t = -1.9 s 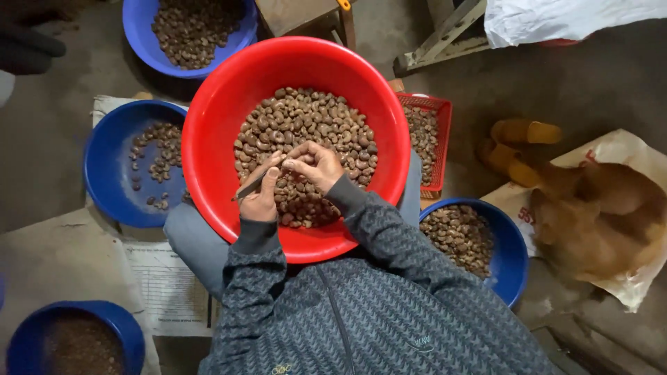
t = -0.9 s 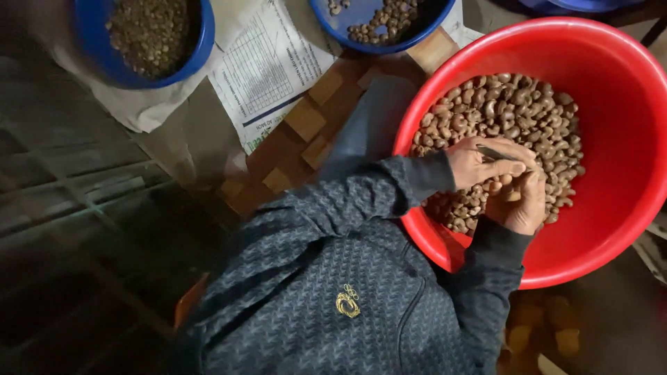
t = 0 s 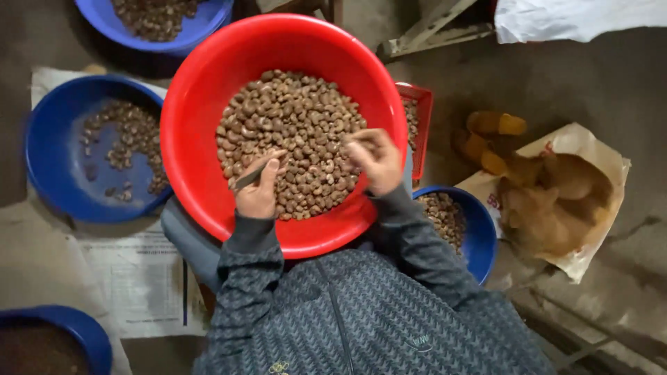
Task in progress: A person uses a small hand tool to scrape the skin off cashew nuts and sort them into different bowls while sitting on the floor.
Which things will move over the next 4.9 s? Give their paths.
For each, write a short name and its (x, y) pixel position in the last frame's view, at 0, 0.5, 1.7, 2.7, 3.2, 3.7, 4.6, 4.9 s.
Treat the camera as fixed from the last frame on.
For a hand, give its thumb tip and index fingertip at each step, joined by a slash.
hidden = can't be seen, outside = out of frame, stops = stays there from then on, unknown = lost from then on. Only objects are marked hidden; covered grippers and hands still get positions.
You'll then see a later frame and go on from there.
small metal scraping knife: (251, 176) (252, 174) (233, 185) (194, 174) (233, 163) (252, 164) stops
cashew nut: hidden hidden hidden hidden (266, 133) (281, 137) (284, 142) (285, 142)
left hand: (276, 161)/(280, 156) (273, 160)/(278, 153) (253, 175)/(258, 164) (210, 153)/(211, 142) (252, 146)/(254, 136) (273, 147)/(277, 136) (278, 151)/(282, 140) (277, 151)/(280, 139)
right hand: (350, 144)/(355, 135) (441, 194)/(447, 197) (257, 317)/(235, 307) (245, 127)/(240, 116) (276, 135)/(273, 121) (287, 141)/(282, 126) (285, 147)/(284, 132) (290, 147)/(285, 134)

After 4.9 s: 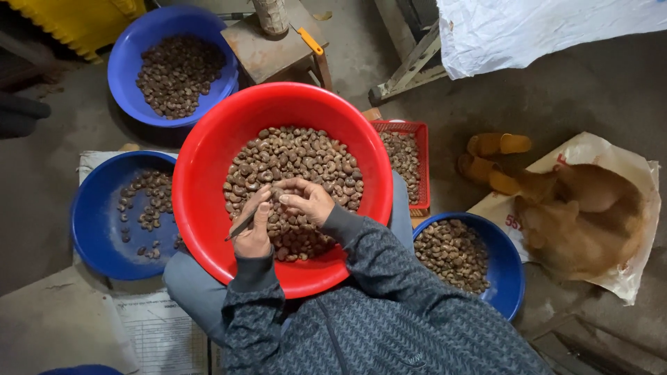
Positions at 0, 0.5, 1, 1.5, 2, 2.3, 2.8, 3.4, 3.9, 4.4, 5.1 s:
small metal scraping knife: (247, 220) (248, 221) (251, 221) (248, 221) (235, 219) stops
left hand: (266, 203)/(269, 192) (267, 204)/(268, 193) (268, 204)/(269, 193) (269, 202)/(270, 192) (256, 202)/(260, 192) (259, 201)/(261, 191) (257, 202)/(260, 191) (256, 203)/(260, 193) (251, 203)/(256, 194) (259, 203)/(263, 195) (257, 203)/(262, 194)

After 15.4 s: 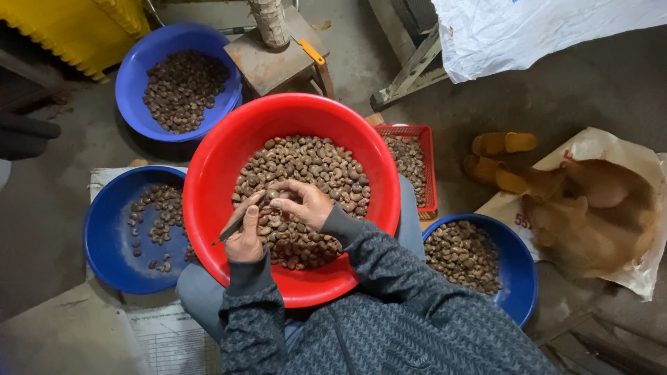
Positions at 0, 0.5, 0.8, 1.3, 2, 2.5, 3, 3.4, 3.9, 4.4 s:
small metal scraping knife: (237, 223) (237, 224) (236, 222) (239, 219) (230, 221) (214, 228) (209, 224) (211, 220) (230, 217) (234, 222)
left hand: (254, 208)/(257, 199) (257, 208)/(261, 199) (254, 207)/(257, 198) (258, 204)/(260, 196) (251, 203)/(255, 197) (229, 215)/(230, 205) (224, 211)/(229, 204) (230, 201)/(232, 195) (247, 201)/(250, 193) (257, 202)/(259, 194)
right hand: (276, 202)/(273, 188) (276, 203)/(273, 189) (275, 203)/(272, 188) (281, 198)/(277, 184) (455, 218)/(464, 220) (469, 223)/(484, 219) (281, 184)/(272, 177) (280, 180)/(278, 178) (272, 193)/(268, 183) (271, 192)/(269, 183)

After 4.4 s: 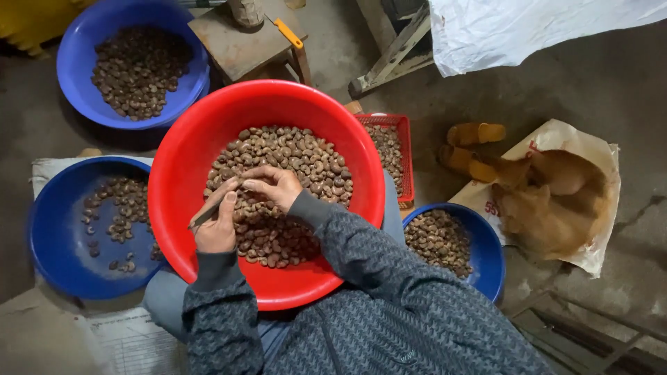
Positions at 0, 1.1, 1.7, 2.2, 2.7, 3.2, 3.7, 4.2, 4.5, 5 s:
small metal scraping knife: (210, 211) (203, 211) (205, 212) (207, 213) (208, 211) (209, 211) (211, 210) (209, 210) (211, 211) (196, 215)
left hand: (233, 190)/(235, 182) (224, 192)/(227, 183) (228, 195)/(232, 187) (231, 194)/(233, 185) (231, 194)/(234, 185) (232, 192)/(234, 183) (234, 192)/(238, 183) (230, 193)/(233, 184) (235, 193)/(239, 186) (212, 200)/(217, 189)
right hand: (249, 181)/(246, 171) (243, 187)/(244, 176) (244, 192)/(248, 182) (250, 187)/(253, 182) (252, 183)/(252, 179) (252, 185)/(248, 172) (249, 190)/(247, 172) (247, 191)/(244, 171) (257, 187)/(253, 173) (433, 202)/(443, 202)

